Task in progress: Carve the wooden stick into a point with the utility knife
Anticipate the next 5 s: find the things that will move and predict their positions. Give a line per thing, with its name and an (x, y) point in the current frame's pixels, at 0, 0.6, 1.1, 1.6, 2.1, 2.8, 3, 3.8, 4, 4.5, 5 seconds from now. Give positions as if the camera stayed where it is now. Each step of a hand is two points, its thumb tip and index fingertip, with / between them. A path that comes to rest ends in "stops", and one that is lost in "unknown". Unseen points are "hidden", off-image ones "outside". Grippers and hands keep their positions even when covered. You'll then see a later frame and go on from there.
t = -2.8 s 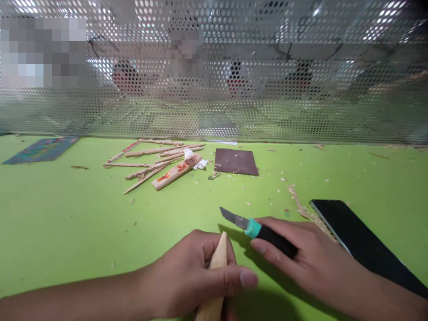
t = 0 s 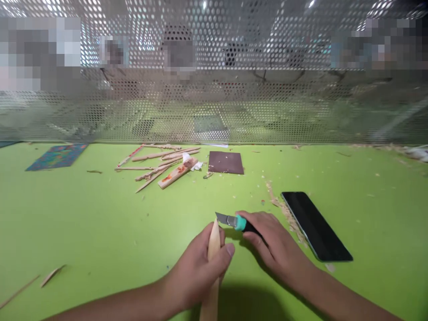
pointed pale wooden stick: (212, 278) (220, 284) (217, 277) (217, 279) (216, 276) (218, 280) (218, 280) (217, 279) (217, 280) (216, 278) (218, 275)
black and teal utility knife: (243, 225) (242, 229) (245, 232) (242, 244) (250, 229) (250, 223) (248, 235) (249, 232) (243, 250) (247, 227) (247, 236)
left hand: (238, 245)/(230, 245) (248, 264)/(233, 270) (242, 253)/(233, 272) (235, 245)/(231, 269) (233, 244)/(246, 248) (236, 244)/(246, 259) (237, 248)/(241, 267) (238, 250)/(242, 268) (235, 250)/(234, 271) (235, 252)/(238, 270) (234, 255)/(241, 248)
right hand: (243, 235)/(234, 218) (242, 235)/(234, 223) (243, 238)/(234, 226) (244, 252)/(234, 233) (249, 236)/(240, 218) (248, 233)/(242, 215) (247, 244)/(237, 225) (248, 242)/(238, 223) (246, 259)/(233, 238) (245, 232)/(239, 218) (244, 246)/(235, 227)

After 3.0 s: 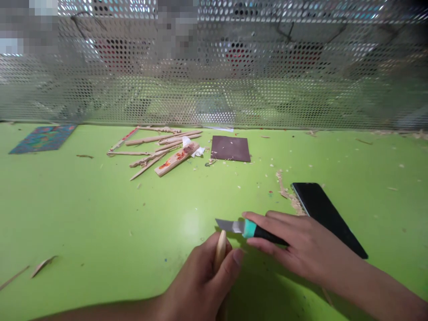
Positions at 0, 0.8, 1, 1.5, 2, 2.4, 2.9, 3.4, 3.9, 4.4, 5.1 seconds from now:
black and teal utility knife: (253, 230) (255, 227) (248, 247) (254, 222) (253, 232) (248, 249) (254, 230) (248, 243) (252, 246) (254, 227) (253, 224)
left hand: (243, 248)/(245, 264) (244, 250)/(246, 266) (241, 248)/(236, 266) (241, 252)/(242, 267) (241, 257)/(245, 243) (236, 255)/(223, 231) (235, 253)/(232, 238) (242, 248)/(239, 265) (245, 253)/(238, 261) (244, 248)/(241, 255) (244, 245)/(237, 259)
right hand: (253, 241)/(242, 218) (255, 239)/(242, 216) (252, 258)/(236, 232) (252, 228)/(243, 211) (250, 243)/(239, 220) (251, 265)/(236, 236) (253, 244)/(240, 218) (249, 254)/(237, 227) (251, 258)/(239, 232) (252, 238)/(244, 215) (249, 236)/(242, 212)

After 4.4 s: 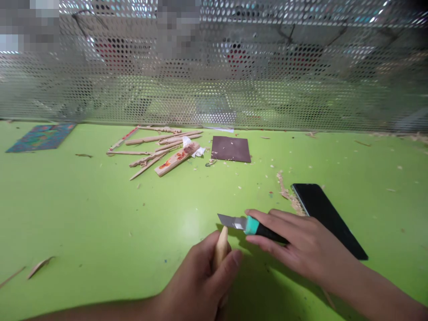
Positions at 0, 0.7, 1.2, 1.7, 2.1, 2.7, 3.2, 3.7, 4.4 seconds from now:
pointed pale wooden stick: (219, 278) (219, 276) (218, 276) (219, 277) (220, 276) (221, 278) (213, 286) outside outside
black and teal utility knife: (255, 227) (254, 225) (248, 239) (252, 234) (254, 220) (252, 221) (247, 220) (246, 218) (244, 218)
left hand: (245, 249)/(241, 256) (246, 246)/(238, 259) (242, 243)/(235, 262) (239, 242)/(236, 260) (237, 242)/(242, 258) (236, 244)/(232, 261) (243, 253)/(228, 260) (248, 267)/(238, 255) (245, 259)/(246, 252)
right hand: (253, 238)/(245, 215) (250, 236)/(243, 212) (248, 248)/(238, 223) (250, 246)/(238, 223) (250, 229)/(244, 212) (247, 225)/(242, 219) (243, 225)/(240, 223) (242, 226)/(241, 225) (238, 225)/(240, 225)

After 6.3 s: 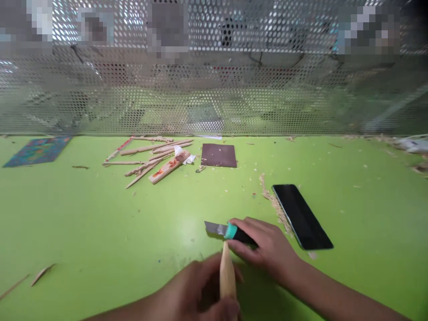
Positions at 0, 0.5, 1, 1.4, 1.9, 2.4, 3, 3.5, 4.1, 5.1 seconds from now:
pointed pale wooden stick: (228, 287) (225, 281) (218, 295) (203, 289) (206, 288) (210, 279) (206, 287) stops
black and teal utility knife: (233, 233) (234, 240) (233, 228) (238, 220) (236, 227) (240, 228) (238, 244) (234, 242) (236, 232) (239, 224)
left hand: (246, 306)/(239, 291) (240, 304)/(237, 289) (237, 280)/(229, 275) (231, 267)/(226, 260) (234, 261)/(226, 267) (227, 253)/(222, 259) (236, 258)/(223, 261) (227, 244)/(219, 269) (228, 249)/(220, 266) (228, 249)/(219, 272)
right hand: (229, 243)/(228, 227) (229, 250)/(228, 232) (228, 237)/(228, 227) (234, 226)/(231, 216) (230, 232)/(234, 234) (233, 233)/(237, 236) (233, 258)/(238, 249) (228, 253)/(234, 244) (231, 242)/(232, 235) (231, 233)/(234, 228)

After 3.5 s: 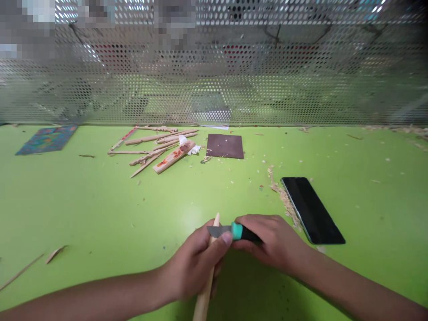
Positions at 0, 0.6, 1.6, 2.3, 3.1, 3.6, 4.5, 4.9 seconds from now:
black and teal utility knife: (238, 232) (241, 222) (244, 214) (242, 217) (242, 217) (243, 215) (241, 238) (240, 241)
left hand: (232, 233)/(223, 257) (232, 238)/(223, 254) (232, 238)/(222, 259) (231, 237)/(222, 259) (224, 229)/(222, 254) (242, 253)/(227, 256) stops
right hand: (232, 242)/(237, 233) (235, 232)/(236, 224) (236, 222)/(238, 218) (236, 226)/(237, 217) (235, 222)/(238, 220) (237, 219)/(239, 220) (236, 248)/(240, 242) (235, 255)/(236, 240)

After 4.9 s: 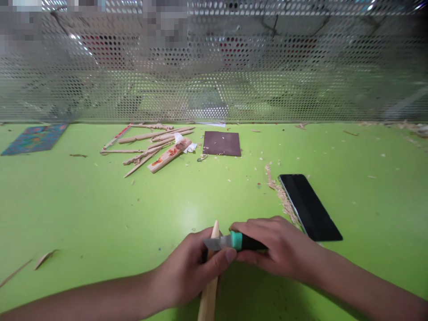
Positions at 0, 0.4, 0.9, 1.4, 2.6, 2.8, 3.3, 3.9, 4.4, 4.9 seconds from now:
black and teal utility knife: (237, 241) (237, 235) (242, 219) (243, 210) (246, 202) (244, 205) (243, 205) (244, 208) (242, 209) (240, 223)
left hand: (237, 251)/(226, 261) (234, 241)/(225, 263) (234, 242)/(225, 260) (229, 237)/(221, 262) (233, 244)/(218, 266) (234, 244)/(218, 264) (235, 246)/(219, 265) (237, 249)/(220, 259) (239, 255)/(221, 257) (238, 246)/(223, 251)
right hand: (233, 254)/(233, 239) (232, 248)/(229, 227) (237, 231)/(232, 213) (238, 221)/(237, 205) (240, 208)/(245, 209) (237, 211)/(245, 211) (237, 211)/(243, 210) (236, 214)/(242, 212) (235, 216)/(241, 212) (234, 234)/(233, 223)

